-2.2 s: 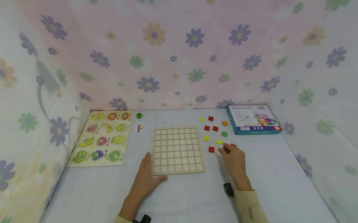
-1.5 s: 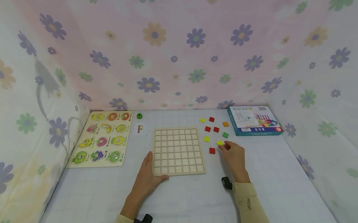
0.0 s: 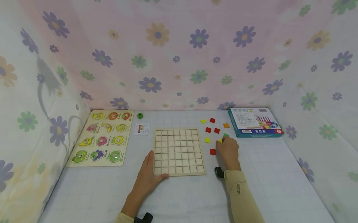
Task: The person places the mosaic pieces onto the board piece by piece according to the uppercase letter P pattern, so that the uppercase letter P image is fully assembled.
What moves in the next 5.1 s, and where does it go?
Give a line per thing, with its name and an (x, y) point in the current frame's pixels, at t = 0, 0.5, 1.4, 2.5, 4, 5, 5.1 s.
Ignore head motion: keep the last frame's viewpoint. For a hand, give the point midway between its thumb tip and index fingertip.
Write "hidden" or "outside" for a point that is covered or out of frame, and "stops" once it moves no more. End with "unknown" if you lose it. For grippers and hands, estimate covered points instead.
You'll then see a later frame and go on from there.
yellow square tile: (220, 141) (220, 141) (219, 140) (198, 136) (182, 136) stops
right hand: (223, 143) (223, 142) (222, 143) (200, 136) (184, 138) stops

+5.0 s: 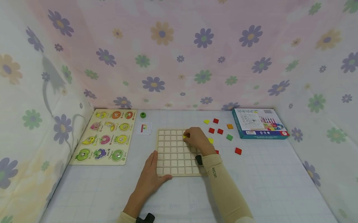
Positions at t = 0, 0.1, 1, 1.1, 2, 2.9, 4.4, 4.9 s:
right hand: (186, 138) (186, 139) (188, 139) (189, 139) (210, 140) (232, 136) (232, 129) (233, 129)

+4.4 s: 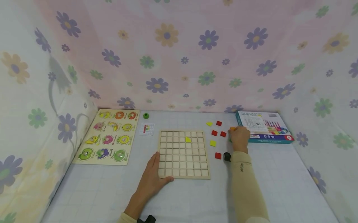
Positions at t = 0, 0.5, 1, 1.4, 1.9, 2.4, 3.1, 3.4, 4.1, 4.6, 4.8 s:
orange square tile: (233, 129) (233, 129) (230, 130) (229, 129) (229, 129) (226, 128) (206, 130) (191, 134) (181, 139) stops
right hand: (235, 131) (236, 132) (235, 131) (235, 132) (234, 133) (229, 131) (211, 132) (196, 136) (186, 141) stops

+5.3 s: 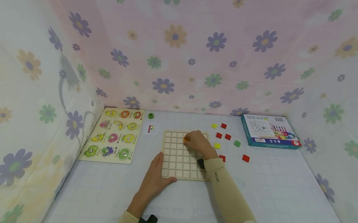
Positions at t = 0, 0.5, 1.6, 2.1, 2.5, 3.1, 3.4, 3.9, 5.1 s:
right hand: (186, 141) (190, 137) (222, 145) (228, 153) (229, 157) stops

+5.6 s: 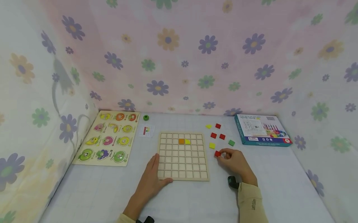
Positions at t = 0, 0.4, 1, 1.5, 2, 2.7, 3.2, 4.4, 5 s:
red square tile: (218, 154) (217, 153) (210, 151) (197, 146) (183, 140) (175, 140) stops
right hand: (222, 157) (221, 156) (215, 154) (201, 149) (188, 143) (179, 142) (179, 142) (176, 142) (177, 139)

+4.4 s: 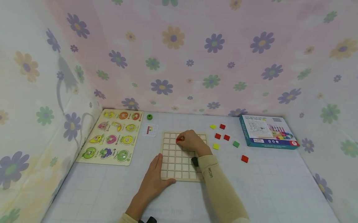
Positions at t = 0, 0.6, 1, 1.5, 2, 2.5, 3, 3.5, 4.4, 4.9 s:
red square tile: (245, 159) (245, 159) (245, 159) (245, 159) (245, 159) (245, 159) (245, 158) (245, 157) (236, 152) (228, 151)
right hand: (179, 142) (180, 139) (192, 140) (220, 144) (239, 151) (251, 159) (250, 161) (249, 160) (240, 156) (231, 153)

